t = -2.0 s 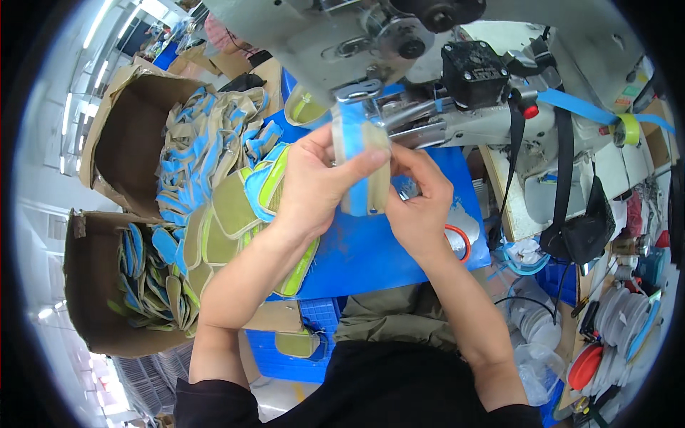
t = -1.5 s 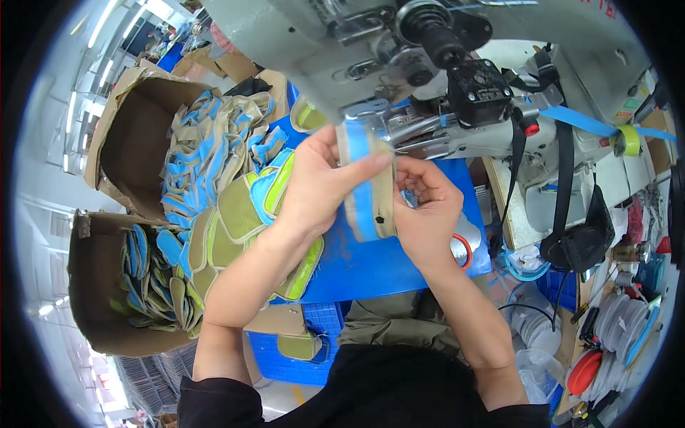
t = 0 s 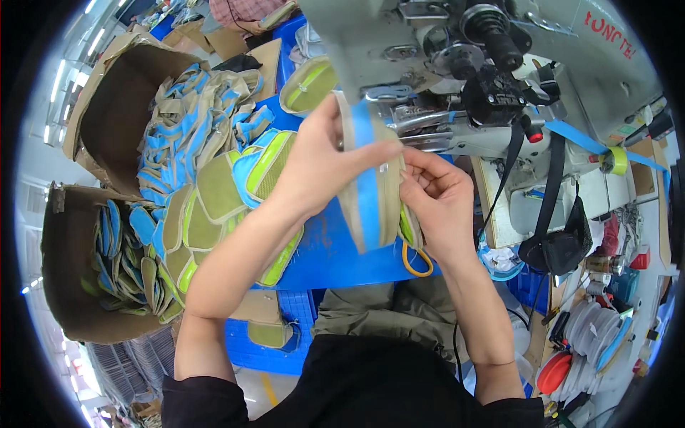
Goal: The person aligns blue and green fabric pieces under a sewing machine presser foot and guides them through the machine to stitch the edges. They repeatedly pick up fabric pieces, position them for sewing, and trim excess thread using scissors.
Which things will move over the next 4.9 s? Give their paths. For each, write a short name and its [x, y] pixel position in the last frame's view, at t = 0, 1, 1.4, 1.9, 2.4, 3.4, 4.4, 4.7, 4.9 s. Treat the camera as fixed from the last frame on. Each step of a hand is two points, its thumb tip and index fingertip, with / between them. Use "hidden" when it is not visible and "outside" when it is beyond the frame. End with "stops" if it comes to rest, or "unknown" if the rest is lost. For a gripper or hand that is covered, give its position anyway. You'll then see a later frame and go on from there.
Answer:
blue and khaki pouch with green mesh panel: [371, 177] [367, 180] [367, 181] [371, 174] [371, 165] [367, 153] [366, 148] [361, 149] [361, 149]
left hand: [392, 153]/[376, 110] [376, 170]/[381, 160] [381, 158]/[386, 163] [391, 150]/[387, 148] [389, 134]/[381, 128] [392, 137]/[387, 133] [373, 144]/[378, 139] stops
right hand: [397, 179]/[392, 154] [397, 215]/[394, 183] [397, 216]/[392, 185] [400, 222]/[397, 198] [399, 205]/[396, 182] [393, 186]/[393, 166] [408, 177]/[407, 159] [388, 173]/[394, 148] [388, 171]/[393, 148]

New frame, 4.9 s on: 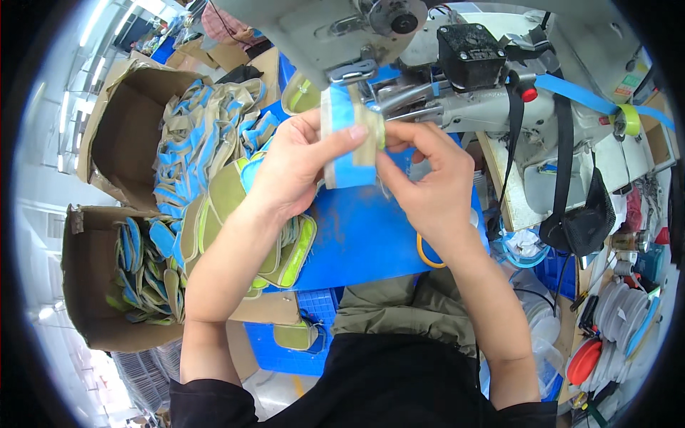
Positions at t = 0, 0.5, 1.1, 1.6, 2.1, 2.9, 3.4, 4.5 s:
left hand: [361, 131]/[367, 122] [370, 135]/[370, 120] [373, 124]/[367, 109] [357, 133]/[359, 113] [372, 135]/[363, 111] [353, 128]/[359, 119] [359, 129]/[365, 127] [383, 126]/[372, 114]
right hand: [383, 156]/[384, 131] [383, 161]/[384, 139] [378, 161]/[382, 134] [373, 157]/[382, 138] [377, 163]/[384, 140] [376, 159]/[375, 140] [378, 164]/[374, 146] [389, 172]/[384, 146]

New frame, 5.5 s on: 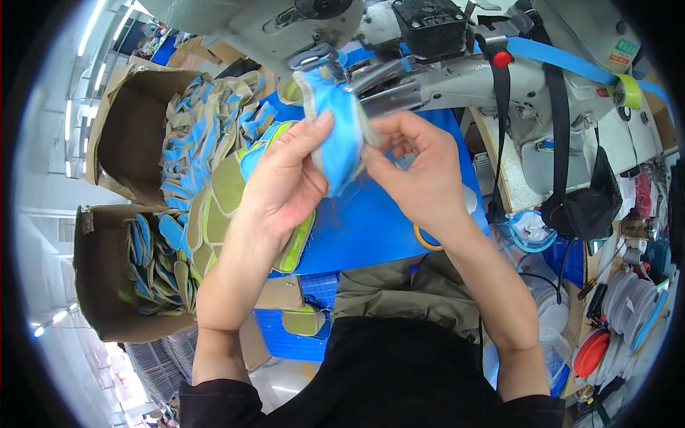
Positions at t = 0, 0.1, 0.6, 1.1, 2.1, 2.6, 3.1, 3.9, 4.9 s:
blue and khaki pouch with green mesh panel: [336, 131] [337, 132] [342, 128] [346, 125] [337, 130] [342, 123] [329, 129] [342, 121] [354, 150]
left hand: [324, 115]/[344, 115] [329, 120]/[344, 116] [357, 126]/[353, 110] [364, 121]/[356, 107] [343, 122]/[350, 116] [353, 119]/[355, 111] [343, 119]/[340, 105] [358, 117]/[346, 92] [360, 105]/[348, 86]
right hand: [365, 156]/[368, 134] [368, 156]/[371, 135] [376, 156]/[376, 140] [378, 161]/[379, 144] [366, 140]/[370, 124] [371, 140]/[372, 126] [352, 138]/[364, 117] [360, 141]/[368, 127] [365, 138]/[369, 118]

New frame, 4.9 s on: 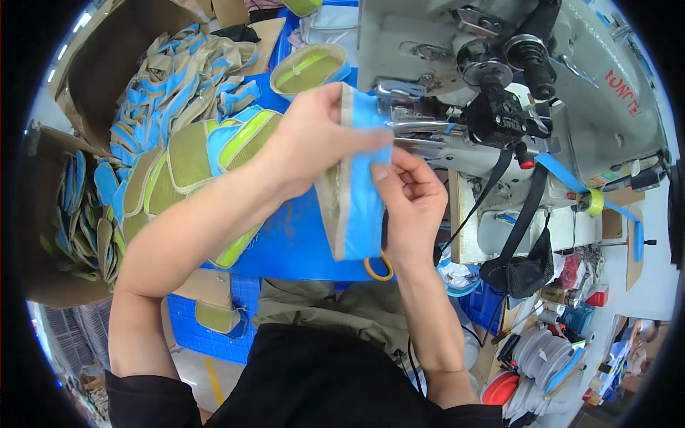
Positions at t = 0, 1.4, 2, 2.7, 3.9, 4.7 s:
blue and khaki pouch with green mesh panel: [359, 177] [340, 177] [351, 175] [382, 123] [331, 165] [320, 236]
scissors with red and orange handles: [379, 251] [379, 251] [379, 251] [379, 251] [384, 244] [392, 232]
left hand: [388, 140]/[376, 114] [361, 116]/[365, 116] [373, 133]/[365, 114] [369, 105]/[372, 95] [299, 163]/[299, 147] [329, 287]/[336, 269]
right hand: [373, 169]/[380, 152] [375, 170]/[369, 152] [385, 167]/[372, 149] [649, 199]/[652, 184] [386, 275]/[402, 236] [394, 253]/[409, 231]

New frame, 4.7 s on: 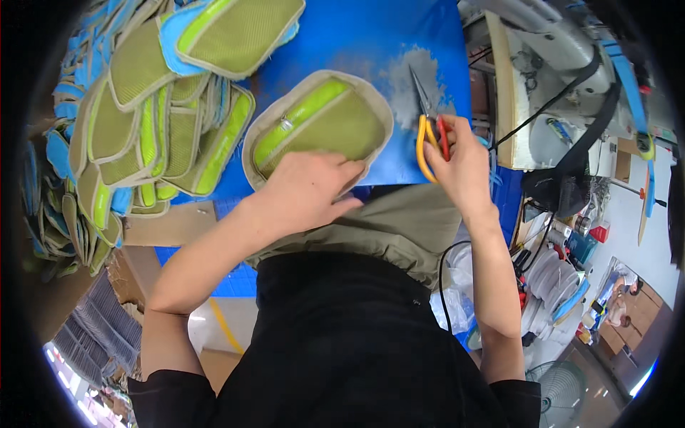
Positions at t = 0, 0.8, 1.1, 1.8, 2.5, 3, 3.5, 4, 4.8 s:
blue and khaki pouch with green mesh panel: [319, 131] [330, 140] [337, 175] [296, 83] outside stops
left hand: [350, 197]/[358, 170] [333, 164]/[334, 136] [256, 182]/[240, 163] [147, 67]/[157, 38] outside [62, 99]/[60, 97] unknown
right hand: [428, 148]/[446, 121] [383, 97]/[381, 92] [393, 139]/[392, 133] [432, 126]/[429, 114] [420, 232]/[423, 223] [422, 256]/[422, 255] [405, 224]/[403, 216] [381, 162]/[379, 156] [193, 138]/[226, 90]

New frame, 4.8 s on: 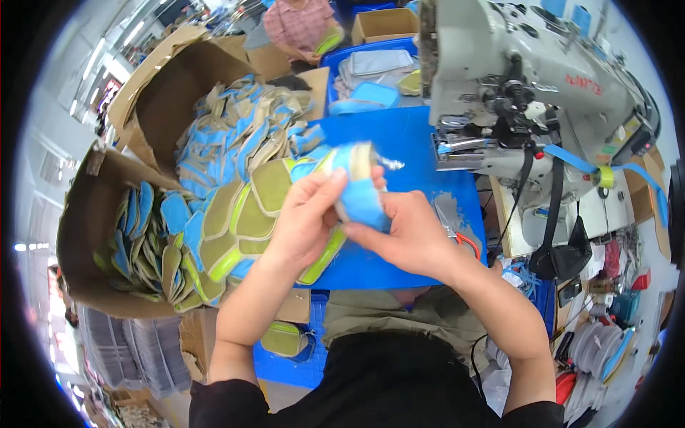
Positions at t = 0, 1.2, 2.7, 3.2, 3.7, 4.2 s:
blue and khaki zippered fabric loop: [360, 187] [376, 190] [399, 244] [396, 244] [394, 240] [390, 238]
left hand: [339, 169]/[367, 162] [358, 152]/[363, 135] [386, 216]/[396, 210] [373, 222]/[387, 210] [397, 234]/[387, 202] [397, 237]/[369, 201]
right hand: [353, 231]/[358, 221] [397, 238]/[400, 236] [410, 265]/[420, 247] [411, 260]/[411, 261] [410, 258]/[411, 258] [407, 256]/[410, 253]

